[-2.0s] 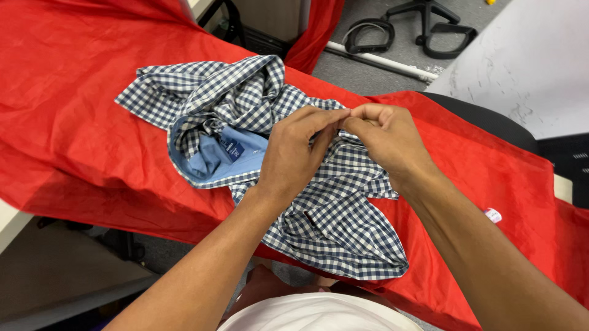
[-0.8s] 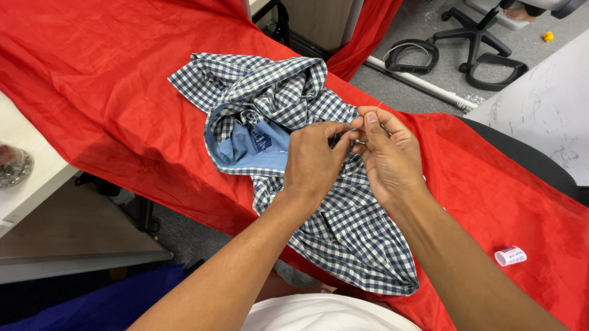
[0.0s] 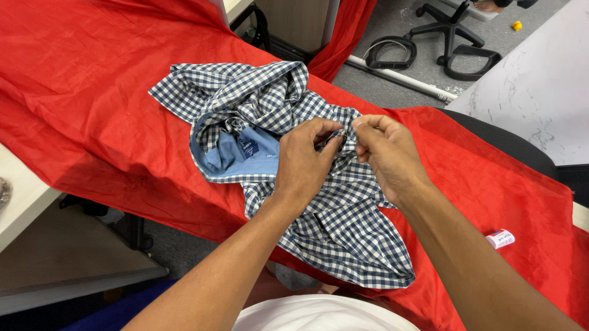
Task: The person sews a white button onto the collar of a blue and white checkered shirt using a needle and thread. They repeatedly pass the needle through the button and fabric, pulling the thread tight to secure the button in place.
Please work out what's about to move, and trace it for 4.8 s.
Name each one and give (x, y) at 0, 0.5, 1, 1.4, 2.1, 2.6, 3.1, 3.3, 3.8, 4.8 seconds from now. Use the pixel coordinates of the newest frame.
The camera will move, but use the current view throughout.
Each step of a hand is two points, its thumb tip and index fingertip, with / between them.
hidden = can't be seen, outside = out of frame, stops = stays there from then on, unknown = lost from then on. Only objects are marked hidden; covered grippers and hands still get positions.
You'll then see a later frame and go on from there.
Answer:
blue and white checkered shirt: (278, 173) (278, 166) (283, 160) (284, 155) (289, 163) (290, 165) (289, 158) (286, 157) (282, 157) (277, 154)
sewing needle with white thread: (353, 126) (345, 131) (373, 131) (381, 137) (396, 137) (390, 137) (386, 140) (382, 141) (386, 134) (358, 134)
left hand: (342, 137)/(341, 126) (340, 136)/(331, 137) (358, 135)/(355, 126) (363, 130)/(359, 131) (323, 117)/(310, 124) (318, 102)/(313, 92) (389, 148)/(391, 131) (379, 150)/(380, 137) (371, 158)/(363, 149) (351, 137)/(356, 92)
right hand: (354, 123)/(352, 124) (348, 134)/(347, 135) (376, 132)/(372, 133) (383, 137)/(380, 141) (399, 139)/(397, 143) (393, 139)/(392, 144) (390, 140)/(384, 142) (386, 145)/(383, 150) (397, 130)/(391, 131) (356, 137)/(370, 129)

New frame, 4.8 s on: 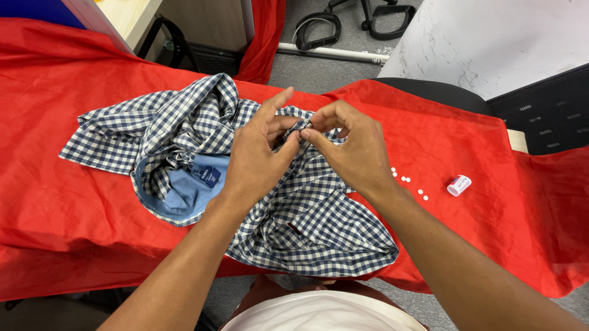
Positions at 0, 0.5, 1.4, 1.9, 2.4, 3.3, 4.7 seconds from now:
blue and white checkered shirt: (232, 175) (230, 175) (242, 176) (241, 174) (242, 174) (244, 171) (253, 173)
sewing needle with white thread: (305, 130) (304, 127) (306, 144) (370, 130) (413, 132) (377, 128) (451, 138)
left hand: (298, 135)/(289, 90) (292, 124)/(293, 117) (227, 93)/(221, 94) (207, 97)/(203, 97) (212, 91)/(204, 84) (259, 101)/(241, 90) (323, 128)/(311, 130)
right hand: (304, 134)/(315, 122) (309, 132)/(310, 129) (312, 142)/(305, 147) (383, 134)/(375, 136) (425, 136)/(418, 136) (388, 133)/(381, 126) (455, 142)/(457, 142)

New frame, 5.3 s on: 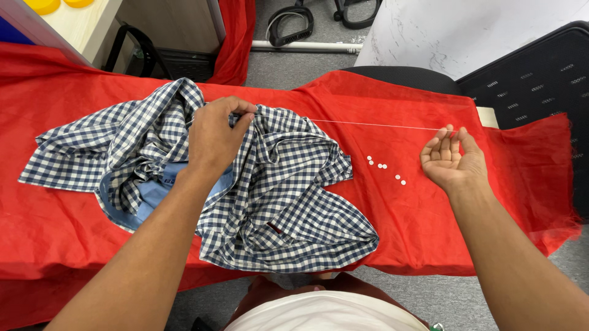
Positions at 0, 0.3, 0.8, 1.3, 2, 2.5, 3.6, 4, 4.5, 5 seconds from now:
blue and white checkered shirt: (228, 177) (226, 176) (218, 175) (218, 176) (217, 182) (216, 182) (219, 183) (222, 181) stops
sewing needle with white thread: (442, 130) (431, 127) (334, 121) (320, 85) (294, 110) (293, 111) (299, 115) (276, 125) (300, 116) (299, 104)
left hand: (251, 117)/(250, 112) (237, 102)/(237, 97) (277, 105)/(277, 98) (282, 110)/(282, 97) (273, 122)/(268, 91) (286, 123)/(284, 108) (269, 117)/(259, 95) (265, 125)/(256, 100) (270, 125)/(261, 98) (265, 122)/(266, 117)
right hand: (463, 128)/(458, 130) (466, 120)/(461, 115) (341, 123)/(331, 111) (292, 114)/(295, 97) (295, 114)/(296, 116) (299, 113)/(300, 114) (300, 124)/(302, 110) (275, 130)/(273, 126) (280, 129)/(281, 127) (287, 122)/(285, 126)

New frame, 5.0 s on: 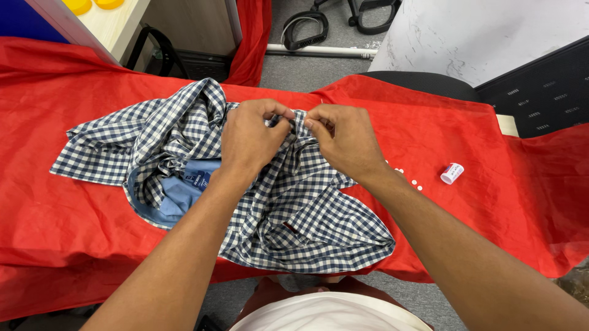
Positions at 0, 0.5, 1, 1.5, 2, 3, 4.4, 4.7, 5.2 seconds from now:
sewing needle with white thread: (319, 105) (332, 103) (334, 125) (286, 118) (280, 116) (284, 110) (280, 110) (283, 101) (277, 97)
left hand: (285, 123)/(286, 118) (269, 115)/(261, 103) (268, 113)/(265, 107) (273, 114)/(271, 109) (271, 114)/(267, 111) (279, 109)/(280, 103) (270, 94)/(269, 87) (274, 98)/(272, 90) (268, 89)/(265, 84)
right hand: (307, 122)/(305, 126) (314, 121)/(314, 119) (343, 113)/(327, 111) (293, 119)/(295, 120) (287, 123)/(286, 121) (285, 112)/(284, 115) (277, 101)/(273, 105) (286, 100)/(281, 105) (280, 100)/(272, 94)

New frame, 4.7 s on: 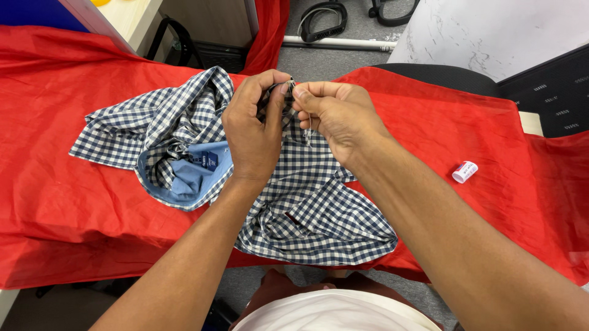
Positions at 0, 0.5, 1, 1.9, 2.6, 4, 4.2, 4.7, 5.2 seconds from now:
sewing needle with white thread: (294, 91) (288, 86) (288, 93) (282, 99) (283, 97) (288, 88) (281, 78) (277, 77) (322, 62)
small white button: hidden hidden hidden (277, 94) (279, 92) hidden hidden hidden (295, 104)
left hand: (285, 87)/(283, 79) (279, 78)/(276, 73) (280, 87)/(281, 77) (269, 88)/(276, 84) (272, 86)/(275, 81) (279, 92)/(278, 86) (285, 92)/(282, 84) (282, 88)/(281, 86) (289, 105)/(291, 101)
right hand: (296, 89)/(292, 95) (290, 90)/(283, 83) (291, 92)/(289, 97) (284, 99)/(286, 105) (285, 98)/(286, 103) (295, 92)/(307, 81) (295, 84)/(315, 76) (300, 66)/(302, 69) (335, 36)/(330, 47)

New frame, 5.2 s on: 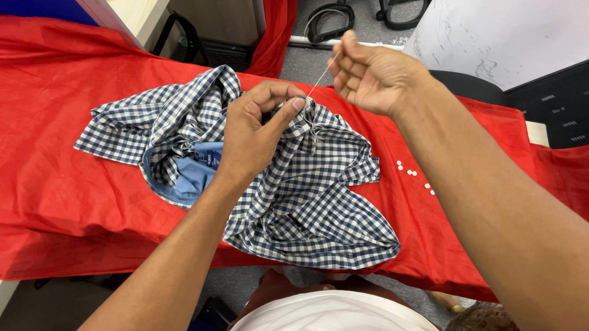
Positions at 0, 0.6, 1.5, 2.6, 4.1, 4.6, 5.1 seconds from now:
sewing needle with white thread: (333, 60) (416, 99) (332, 100) (326, 100) (303, 96) stops
small white button: (306, 101) (286, 90) (314, 103) (301, 102) (295, 98) stops
left hand: (300, 101)/(302, 97) (279, 91)/(284, 87) (310, 103)/(311, 101) (297, 104)/(301, 97) (288, 101)/(293, 97) stops
right hand: (348, 34)/(343, 45) (427, 102)/(451, 118) (334, 92)/(357, 118) (331, 89)/(322, 75) (305, 93)/(300, 100) (309, 99)/(307, 97) (306, 104)/(306, 100)

